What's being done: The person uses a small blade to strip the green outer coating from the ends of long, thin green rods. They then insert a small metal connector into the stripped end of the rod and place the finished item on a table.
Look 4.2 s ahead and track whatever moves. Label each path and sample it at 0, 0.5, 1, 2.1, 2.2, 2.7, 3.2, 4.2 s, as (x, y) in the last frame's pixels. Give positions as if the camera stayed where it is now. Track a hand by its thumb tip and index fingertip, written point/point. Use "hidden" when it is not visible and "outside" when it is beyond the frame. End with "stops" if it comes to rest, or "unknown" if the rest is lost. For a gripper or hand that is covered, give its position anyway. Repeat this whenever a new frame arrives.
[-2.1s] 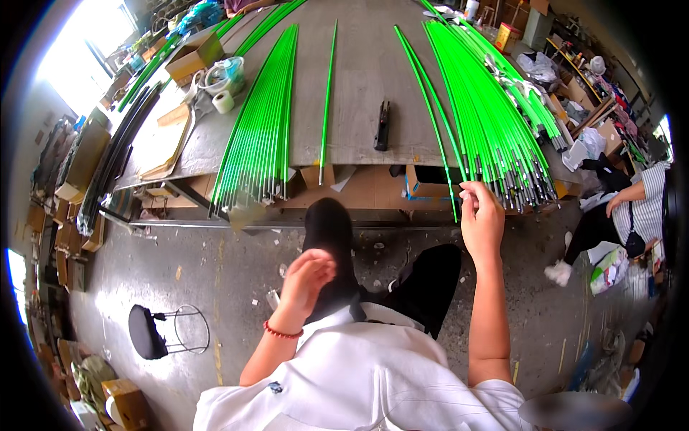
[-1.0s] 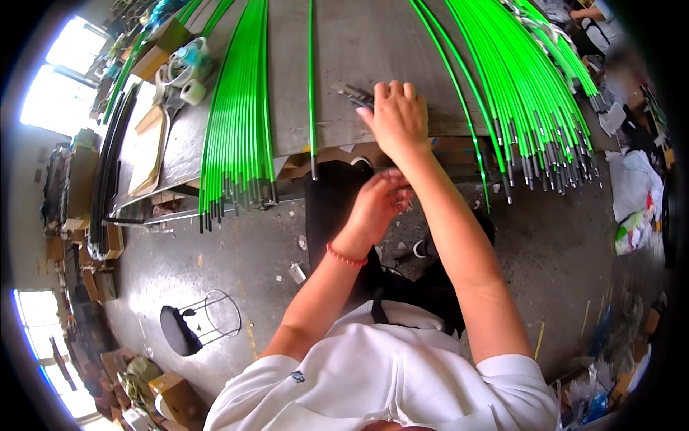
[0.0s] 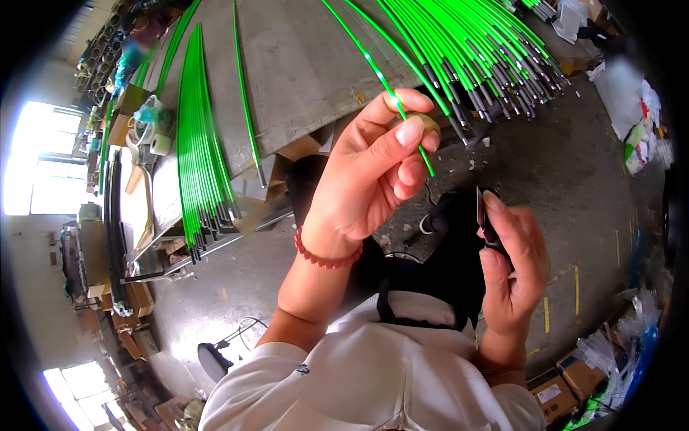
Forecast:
black utility knife: (490, 230) (487, 259) (494, 263) (494, 261) (495, 258) (573, 256) (486, 246) (494, 250)
thin green rod: (374, 67) (390, 73) (399, 79) (405, 96) (402, 96) (380, 88) (383, 94) hidden
left hand: (405, 121)/(426, 99) (429, 153)/(449, 114) (440, 163)/(457, 122) (446, 171)/(460, 139) (446, 168)/(460, 139) (432, 138)/(443, 132) (423, 146)/(440, 127) unknown
right hand: (480, 249)/(484, 199) (466, 273)/(475, 242) (484, 287)/(485, 242) (498, 287)/(494, 237) (497, 283)/(494, 233) (570, 253)/(587, 205) (484, 272)/(477, 222) (492, 278)/(485, 225)

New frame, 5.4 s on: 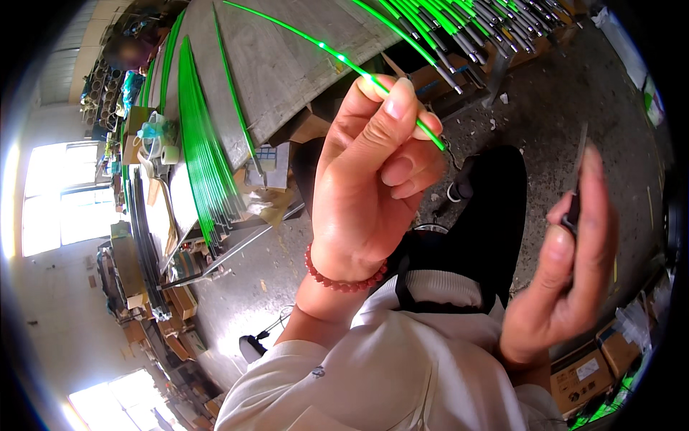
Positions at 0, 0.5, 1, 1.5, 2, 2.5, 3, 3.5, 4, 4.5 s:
black utility knife: (573, 211) (474, 231) (481, 229) (486, 235) (472, 214) (557, 201) (452, 211) (419, 211) (459, 206) (466, 185)
thin green rod: (344, 59) (352, 62) (358, 64) (362, 72) (363, 69) (338, 40) (307, 46) (277, 66) (285, 67) (268, 73)
left hand: (374, 101)/(404, 80) (393, 142)/(401, 73) (393, 169)/(402, 71) (401, 157)/(411, 82) (401, 110)/(411, 90) (381, 83)/(395, 84) (419, 166)/(427, 157) (398, 192)/(403, 182) (420, 185)/(424, 170) (415, 178)/(418, 165)
right hand: (548, 231)/(565, 148) (495, 264)/(477, 195) (497, 264)/(481, 191) (500, 262)/(481, 194) (493, 240)/(480, 180) (551, 215)/(562, 141) (433, 206)/(450, 189) (406, 218)/(417, 198) (430, 197)/(433, 194) (436, 189)/(441, 181)

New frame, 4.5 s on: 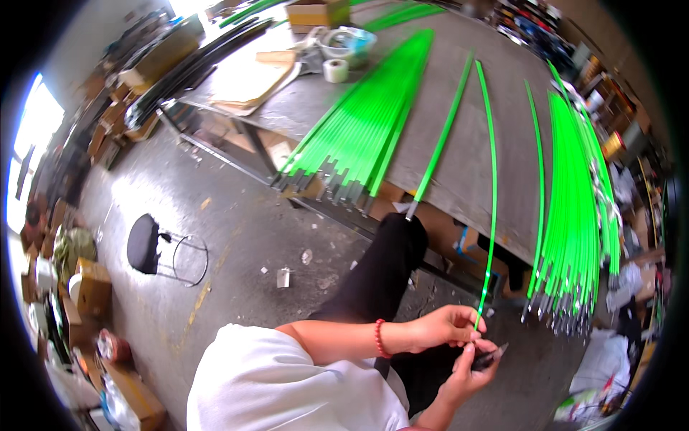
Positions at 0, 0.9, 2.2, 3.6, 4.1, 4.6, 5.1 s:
black utility knife: (486, 360) (490, 336) (486, 362) (486, 367) (488, 367) (482, 365) (491, 368)
thin green rod: (494, 194) (492, 177) (528, 266) (520, 290) stops
left hand: (477, 336)/(483, 331) (490, 294)/(500, 284) (506, 308)/(524, 295) (505, 309)/(524, 305) (503, 309)/(524, 303) (497, 309)/(511, 305) (505, 307)/(511, 307)
right hand: (470, 347)/(476, 346) (490, 334)/(482, 324) (473, 365)/(483, 346) (482, 375)/(477, 360) (492, 373)/(472, 364) (480, 365)/(476, 357) (483, 365)/(498, 353)

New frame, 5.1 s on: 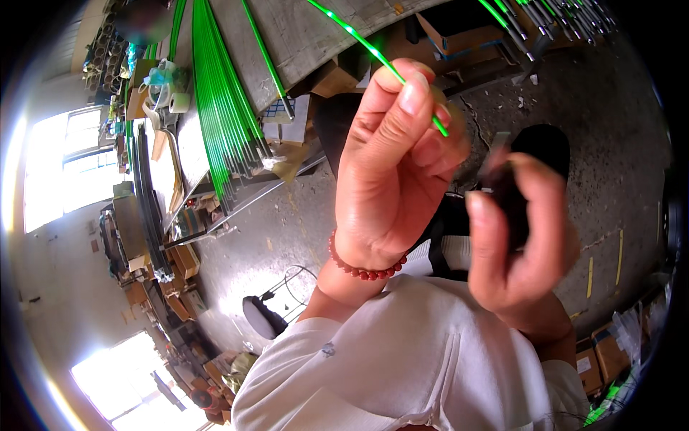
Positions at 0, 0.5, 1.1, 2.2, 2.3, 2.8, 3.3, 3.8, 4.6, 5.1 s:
black utility knife: (506, 194) (478, 205) (477, 202) (474, 191) (474, 191) (511, 183) (490, 210) (489, 211) (489, 203) (534, 176)
thin green rod: (369, 47) (366, 46) (371, 49) (376, 59) (376, 59) (385, 57) (388, 55) (389, 57) (390, 58) (406, 64)
left hand: (401, 86)/(415, 73) (383, 87)/(404, 47) (387, 96)/(403, 52) (395, 95)/(410, 70) (396, 94)/(411, 70) (398, 91)/(420, 74) (401, 95)/(420, 61) (400, 100)/(416, 62) (407, 101)/(417, 69) (414, 105)/(426, 69)
right hand: (485, 200)/(498, 156) (462, 215)/(461, 177) (465, 208)/(463, 177) (460, 198)/(469, 171) (459, 197)/(468, 170) (478, 193)/(492, 153) (472, 224)/(476, 188) (473, 225)/(475, 190) (457, 203)/(471, 175) (510, 180)/(505, 156)

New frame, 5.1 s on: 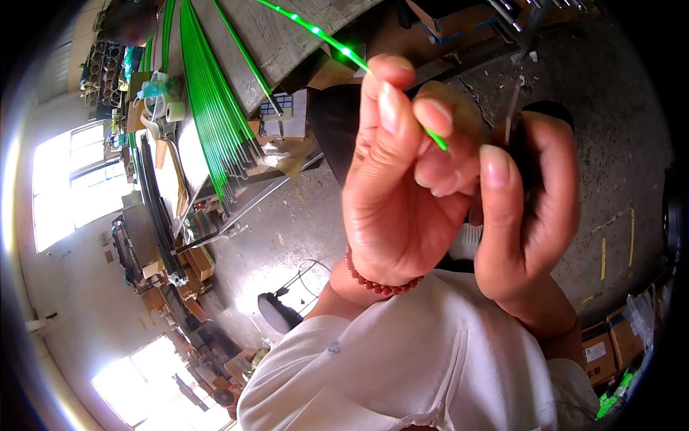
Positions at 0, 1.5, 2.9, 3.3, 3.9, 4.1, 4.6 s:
black utility knife: (520, 156) (479, 213) (494, 166) (498, 196) (488, 204) (492, 207) (488, 190)
thin green rod: (346, 51) (342, 49) (343, 31) (333, 22) (336, 27) (347, 22) (344, 31)
left hand: (361, 93)/(368, 51) (369, 99)/(374, 56) (380, 81)/(398, 54) (375, 70)/(394, 46) (377, 83)/(392, 47) (388, 79)/(401, 35) (395, 86)/(414, 59)
right hand: (489, 163)/(485, 136) (455, 225)/(464, 185) (480, 157)/(485, 128) (477, 213)/(487, 170) (455, 225)/(467, 187) (469, 229)/(470, 191) (474, 197)/(474, 138)

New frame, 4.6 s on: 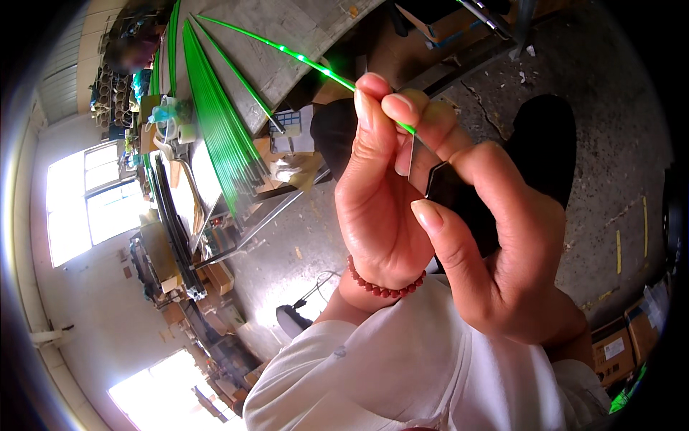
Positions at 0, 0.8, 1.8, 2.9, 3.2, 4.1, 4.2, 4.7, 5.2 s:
black utility knife: (450, 194) (480, 217) (391, 308) (406, 291) (391, 287) (428, 272) (418, 273) (418, 260) (430, 210)
thin green rod: (308, 62) (282, 47) hidden (183, 68) (188, 71) (223, 62) (222, 72) (222, 76) (261, 69)
left hand: (361, 106)/(374, 79) (317, 89)/(327, 60) unknown
right hand: (436, 202)/(433, 146) (455, 239)/(469, 185) (339, 347)/(358, 262) (331, 322)/(363, 224) (302, 307)/(324, 200) (353, 308)/(384, 212) (355, 311)/(385, 217) (375, 318)/(404, 262) (410, 221)/(425, 225)

